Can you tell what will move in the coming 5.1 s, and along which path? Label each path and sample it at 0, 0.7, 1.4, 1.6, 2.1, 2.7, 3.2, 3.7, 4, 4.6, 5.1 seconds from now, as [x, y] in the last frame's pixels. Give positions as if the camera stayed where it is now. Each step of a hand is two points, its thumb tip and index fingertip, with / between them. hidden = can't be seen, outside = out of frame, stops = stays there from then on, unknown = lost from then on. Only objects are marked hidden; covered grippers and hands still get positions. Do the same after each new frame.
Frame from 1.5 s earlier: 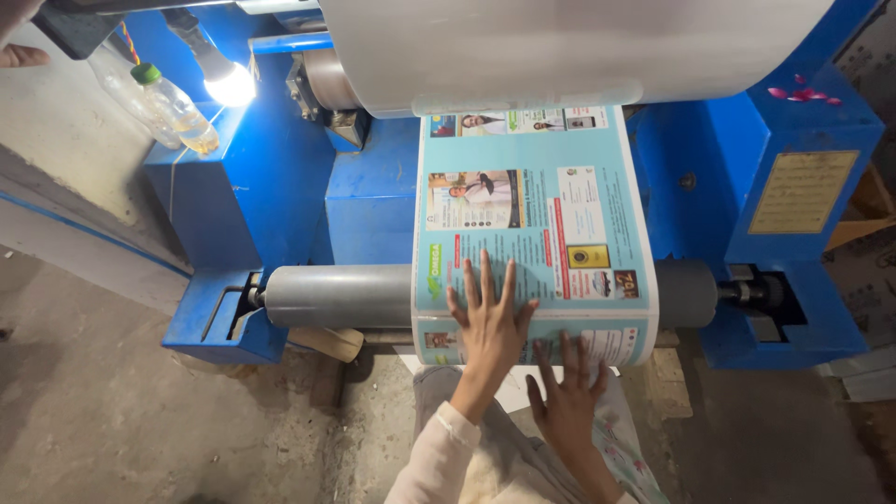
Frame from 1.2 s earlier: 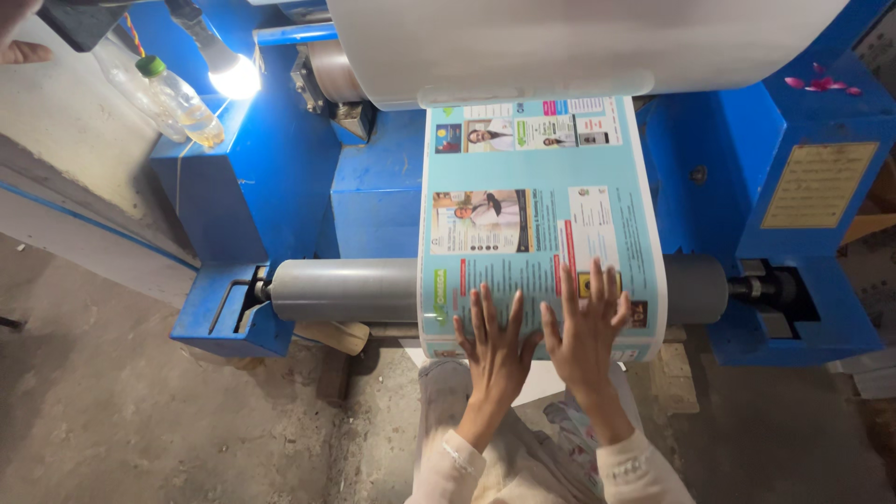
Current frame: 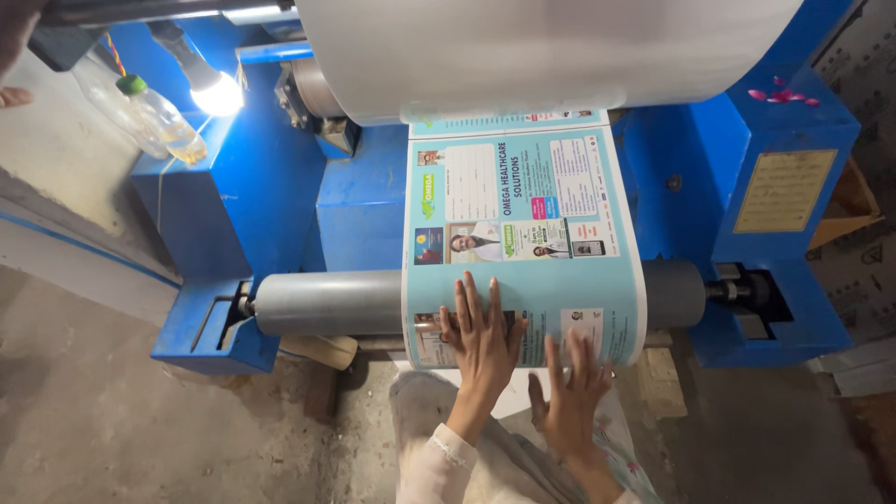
left hand: [524, 321]/[492, 283] [516, 371]/[479, 337] [524, 328]/[479, 293] [516, 344]/[479, 309] [506, 363]/[468, 332] [508, 334]/[461, 304] [506, 390]/[466, 362] [520, 273]/[461, 239] [510, 310]/[457, 279] [499, 375]/[459, 341] [511, 279]/[459, 253]
right hand: [530, 376]/[551, 339] [509, 338]/[521, 298] [523, 377]/[543, 337] [518, 315]/[538, 275] [508, 359]/[522, 321] [515, 349]/[538, 309] [496, 335]/[510, 294] [511, 385]/[523, 345] [523, 365]/[544, 328] [496, 324]/[513, 282] [504, 376]/[517, 339]

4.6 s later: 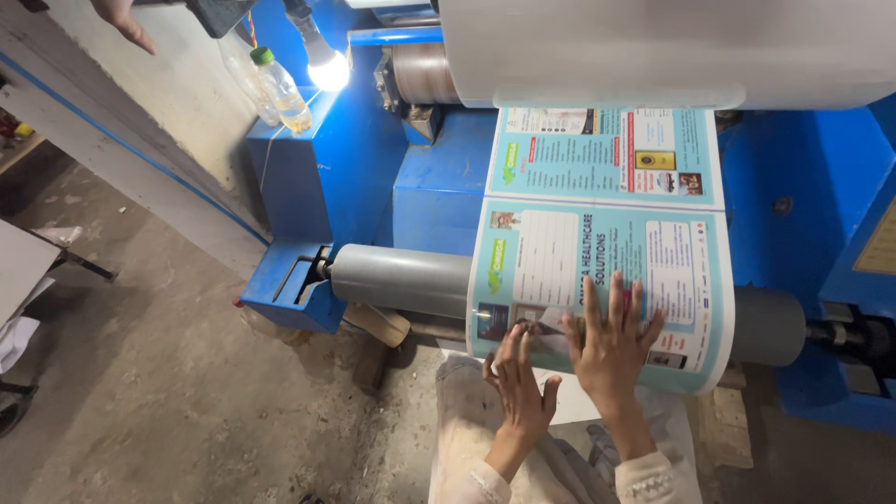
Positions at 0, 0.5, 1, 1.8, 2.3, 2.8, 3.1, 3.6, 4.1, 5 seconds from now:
left hand: [559, 371]/[523, 330] [588, 277]/[537, 244] [580, 340]/[536, 300] [598, 261]/[543, 221] [587, 310]/[536, 271] [574, 340]/[533, 298] [610, 319]/[606, 275] [575, 291]/[570, 255] [505, 255]/[477, 226] [515, 281]/[489, 247]
right hand: [565, 319]/[589, 280] [563, 373]/[583, 339] [580, 287]/[609, 246] [567, 365]/[590, 331] [592, 310]/[626, 272] [579, 316]/[605, 279] [581, 356]/[605, 320] [582, 298]/[590, 260] [671, 275]/[705, 241] [676, 307]/[710, 265]

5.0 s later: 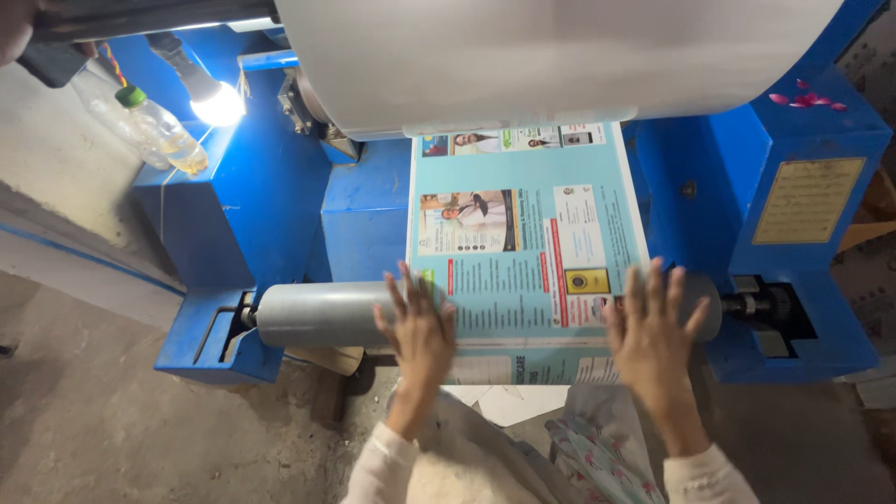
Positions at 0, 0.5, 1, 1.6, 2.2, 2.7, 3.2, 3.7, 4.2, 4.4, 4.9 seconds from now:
left hand: [452, 302]/[421, 272] [490, 251]/[461, 223] [523, 320]/[513, 281] [478, 322]/[450, 286] [450, 269]/[426, 241] [521, 293]/[509, 258] [481, 328]/[458, 289] [451, 274]/[431, 249] [514, 293]/[481, 256] [493, 264]/[434, 240] [516, 294]/[469, 265]
right hand: [606, 308]/[631, 263] [556, 255]/[575, 218] [526, 321]/[526, 279] [578, 324]/[603, 279] [593, 270]/[611, 233] [524, 297]/[532, 256] [562, 331]/[588, 285] [571, 280]/[584, 244] [519, 295]/[537, 252] [544, 263]/[583, 223] [521, 307]/[550, 262]

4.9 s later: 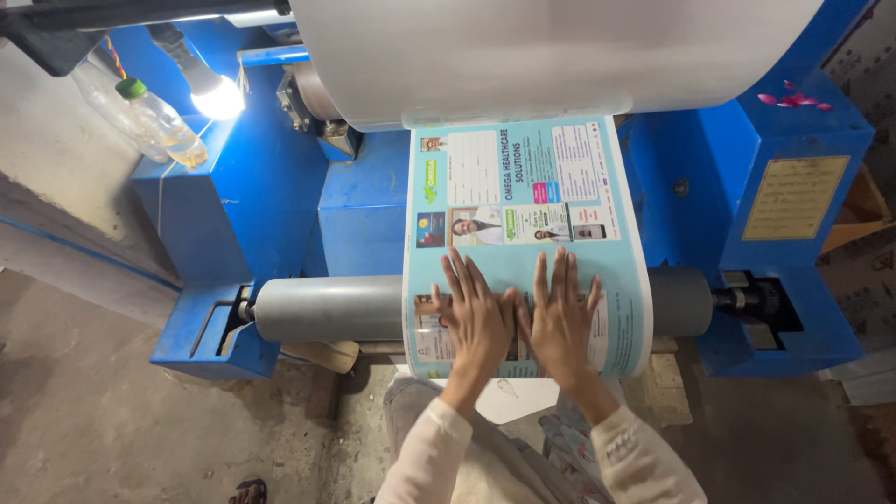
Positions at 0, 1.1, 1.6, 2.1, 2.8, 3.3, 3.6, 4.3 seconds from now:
left hand: [511, 287]/[464, 258] [543, 301]/[493, 265] [535, 352]/[495, 312] [530, 397]/[509, 326] [527, 327]/[516, 289] [500, 261]/[465, 231] [452, 265]/[401, 246] [503, 289]/[454, 255]
right hand: [516, 299]/[544, 255] [536, 375]/[563, 336] [518, 293]/[544, 245] [516, 353]/[531, 312] [539, 358]/[552, 318] [510, 270]/[519, 229] [582, 256]/[625, 223] [512, 286]/[559, 245]

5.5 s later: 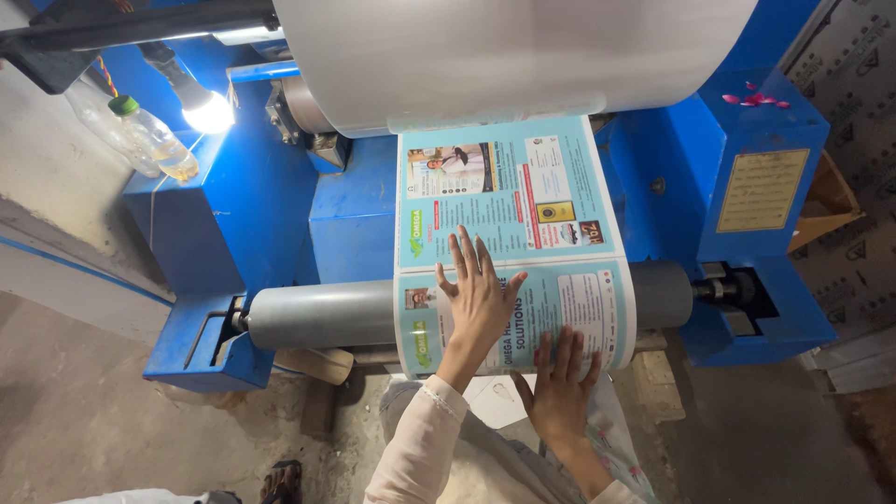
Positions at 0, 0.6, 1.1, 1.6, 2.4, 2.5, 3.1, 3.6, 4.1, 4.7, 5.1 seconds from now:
turquoise printed laminated sheet roll: [510, 252] [514, 257] [512, 249] [511, 252] [510, 252] [512, 251] [511, 248] [508, 255] [516, 257] [510, 274] [507, 259]
left hand: [523, 274]/[475, 242] [536, 329]/[488, 287] [529, 377]/[492, 332] [531, 287]/[478, 248] [528, 346]/[482, 310] [529, 357]/[483, 320] [515, 301]/[461, 266] [515, 314]/[461, 281] [520, 377]/[475, 339] [494, 314]/[456, 283] [494, 372]/[461, 343]
right hand: [516, 372]/[548, 333] [522, 406]/[553, 366] [497, 296]/[515, 254] [503, 360]/[522, 322] [512, 270]/[541, 229] [506, 276]/[530, 236] [512, 346]/[531, 307] [530, 375]/[548, 339] [505, 298]/[528, 259] [508, 350]/[524, 314] [525, 345]/[549, 304]

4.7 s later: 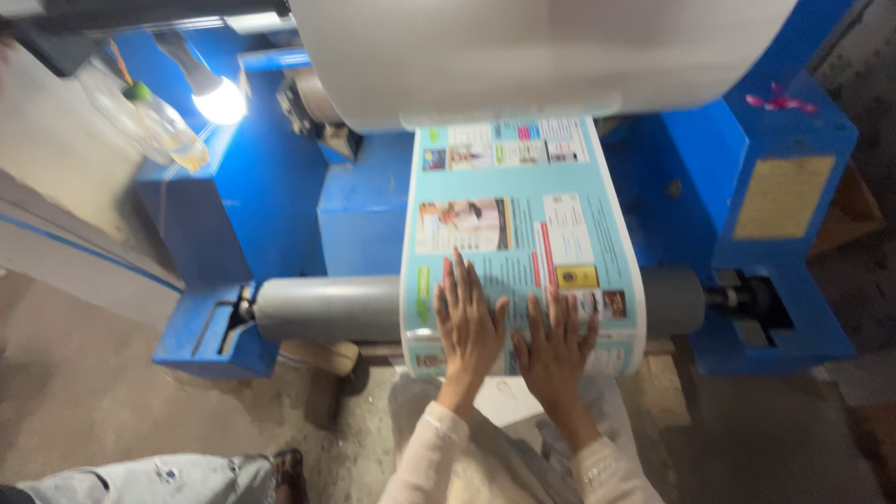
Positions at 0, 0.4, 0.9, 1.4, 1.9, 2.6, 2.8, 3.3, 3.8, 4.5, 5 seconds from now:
turquoise printed laminated sheet roll: [521, 252] [519, 237] [516, 228] [530, 240] [515, 236] [516, 235] [517, 238] [525, 234] [517, 234] [513, 227] [516, 235]
left hand: [504, 292]/[466, 260] [502, 350]/[470, 320] [510, 360]/[469, 325] [538, 264]/[486, 228] [518, 315]/[484, 278] [523, 380]/[493, 346] [509, 362]/[474, 327] [531, 296]/[485, 260] [525, 349]/[487, 314] [503, 246]/[474, 211] [511, 291]/[468, 255]
right hand: [517, 328]/[535, 293] [534, 324]/[560, 283] [520, 330]/[535, 296] [526, 372]/[539, 345] [512, 270]/[530, 229] [520, 346]/[533, 315] [521, 356]/[535, 330] [528, 386]/[541, 358] [529, 351]/[546, 318] [529, 255]/[558, 212] [516, 292]/[539, 255]

